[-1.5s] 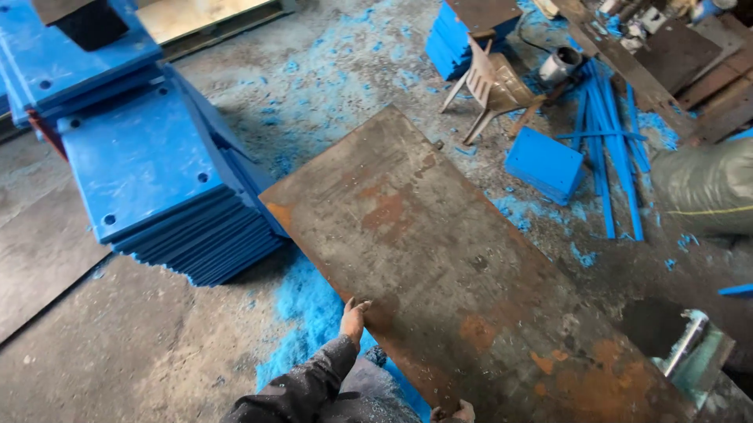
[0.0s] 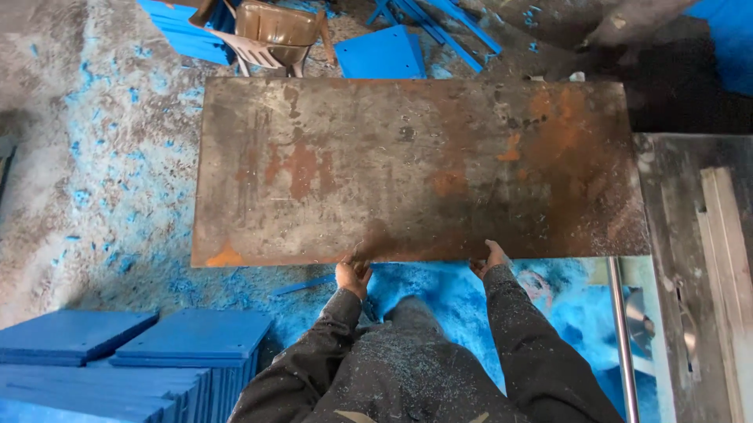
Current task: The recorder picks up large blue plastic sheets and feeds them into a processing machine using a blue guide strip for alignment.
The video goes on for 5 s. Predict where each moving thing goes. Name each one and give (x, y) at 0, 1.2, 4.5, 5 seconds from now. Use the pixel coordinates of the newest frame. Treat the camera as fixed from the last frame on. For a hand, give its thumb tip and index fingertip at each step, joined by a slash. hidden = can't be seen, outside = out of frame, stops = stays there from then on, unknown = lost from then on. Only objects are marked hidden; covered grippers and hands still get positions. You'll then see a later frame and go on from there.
rusty metal sliding table: (418, 170) (441, 203) (422, 257) (422, 257)
left hand: (348, 256)/(358, 248) (375, 274)/(376, 276) unknown
right hand: (489, 237)/(484, 244) (498, 272)/(493, 279) unknown

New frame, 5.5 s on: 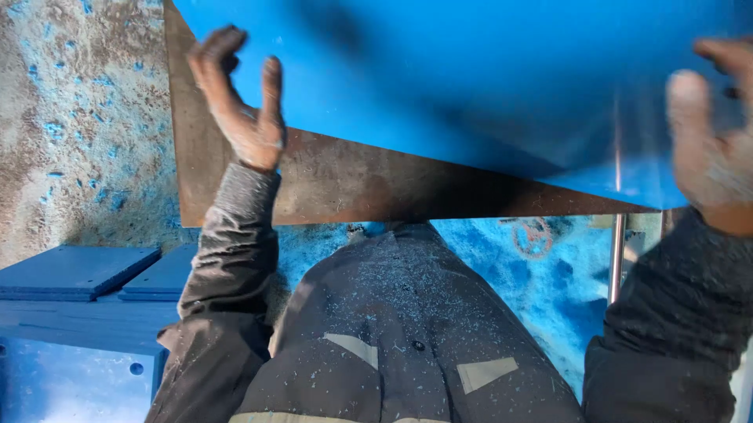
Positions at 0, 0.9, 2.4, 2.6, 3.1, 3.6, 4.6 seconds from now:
rusty metal sliding table: (353, 182) (353, 182) (217, 232) (234, 237) (218, 273) (218, 321) (292, 288)
large blue plastic sheet: (471, 76) (456, 82) (404, 165) (414, 182) (413, 206) (449, 224) (459, 248)
left hand: (271, 61)/(240, 33) (312, 174)/(302, 164) (326, 328)/(320, 322) (361, 356)/(357, 348) (373, 384)/(366, 377) (382, 385)/(374, 381) (365, 312)/(354, 307)
right hand: (691, 114)/(693, 80) (494, 202)/(499, 203) (489, 239)/(482, 231) (493, 261)/(484, 248) (484, 281)/(473, 270) (487, 314)/(470, 313) (510, 384)/(501, 385)

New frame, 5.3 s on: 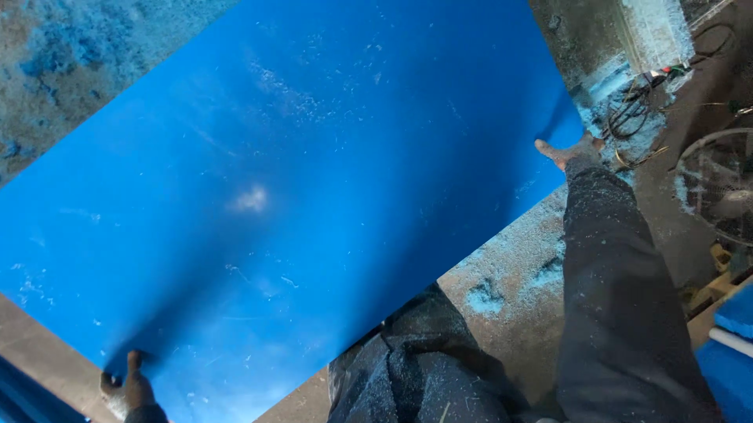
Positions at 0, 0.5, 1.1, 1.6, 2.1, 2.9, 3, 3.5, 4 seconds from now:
large blue plastic sheet: (300, 188) (320, 162) (310, 177) (271, 141) stops
right hand: (535, 149)/(584, 136) (548, 149)/(590, 130) (562, 148)/(603, 140) outside (500, 20)/(492, 24) unknown

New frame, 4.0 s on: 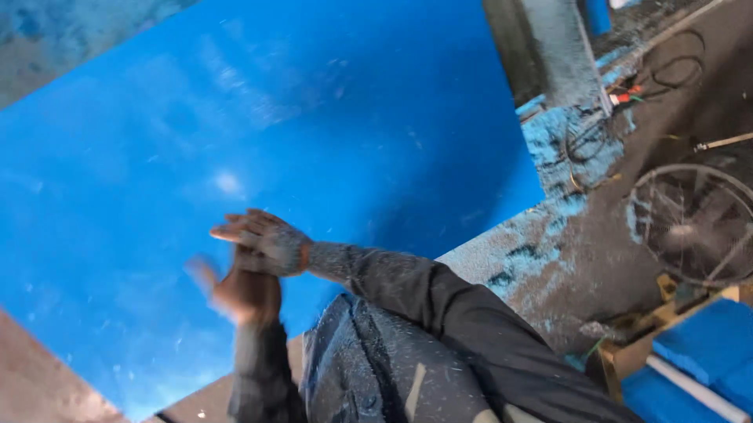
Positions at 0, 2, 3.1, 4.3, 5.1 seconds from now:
left hand: (196, 271)/(212, 222) (340, 135)/(314, 117) (307, 153)/(299, 146) (164, 178)/(142, 162) (283, 117)/(237, 72)
right hand: (238, 263)/(215, 237) outside (521, 174)/(535, 159) (165, 150)/(151, 165) outside

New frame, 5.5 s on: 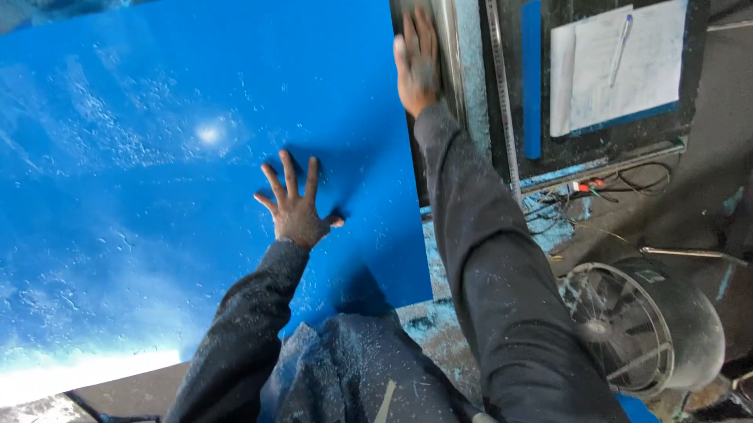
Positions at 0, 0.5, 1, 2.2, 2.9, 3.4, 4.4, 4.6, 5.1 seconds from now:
large blue plastic sheet: (188, 182) (188, 182) (188, 182) (144, 112) (149, 125) (153, 119) (152, 113) (152, 106) (132, 110)
left hand: (345, 226)/(314, 160) (337, 209)/(314, 176) (194, 268)/(245, 230) outside outside outside outside outside outside
right hand: (397, 53)/(408, 17) (444, 246)/(446, 246) (198, 282)/(193, 243) (380, 229)/(385, 243) (386, 249)/(377, 251) (387, 246)/(377, 250) (384, 238)/(379, 245) (384, 235)/(379, 241) (396, 239)/(397, 231)

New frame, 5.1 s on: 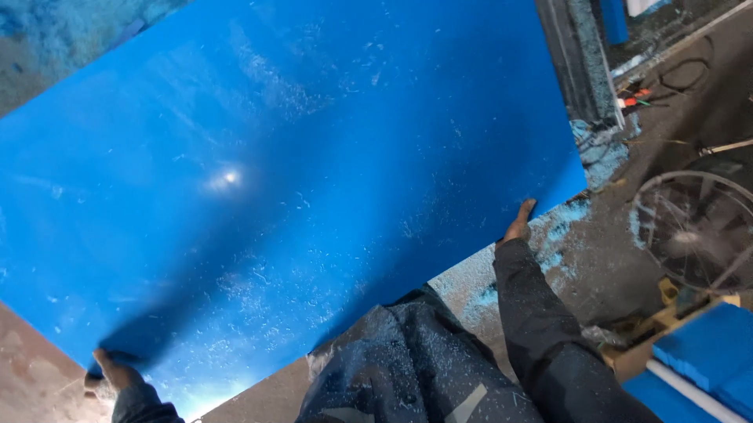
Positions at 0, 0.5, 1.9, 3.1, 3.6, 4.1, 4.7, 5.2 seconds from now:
large blue plastic sheet: (294, 170) (290, 171) (390, 216) stops
left hand: (98, 353)/(86, 370) (110, 337)/(108, 338) (578, 159)/(564, 145) (630, 110)/(621, 71) (636, 107)/(627, 70) (616, 75)/(595, 68) (574, 216)/(553, 215) (478, 306)/(466, 303)
right hand: (537, 206)/(525, 201) (533, 194)/(524, 194) (609, 199)/(595, 205) (626, 30)/(593, 37) (610, 17)/(574, 33) (577, 19)/(552, 33) (582, 125)/(588, 137) (500, 211)/(500, 205)

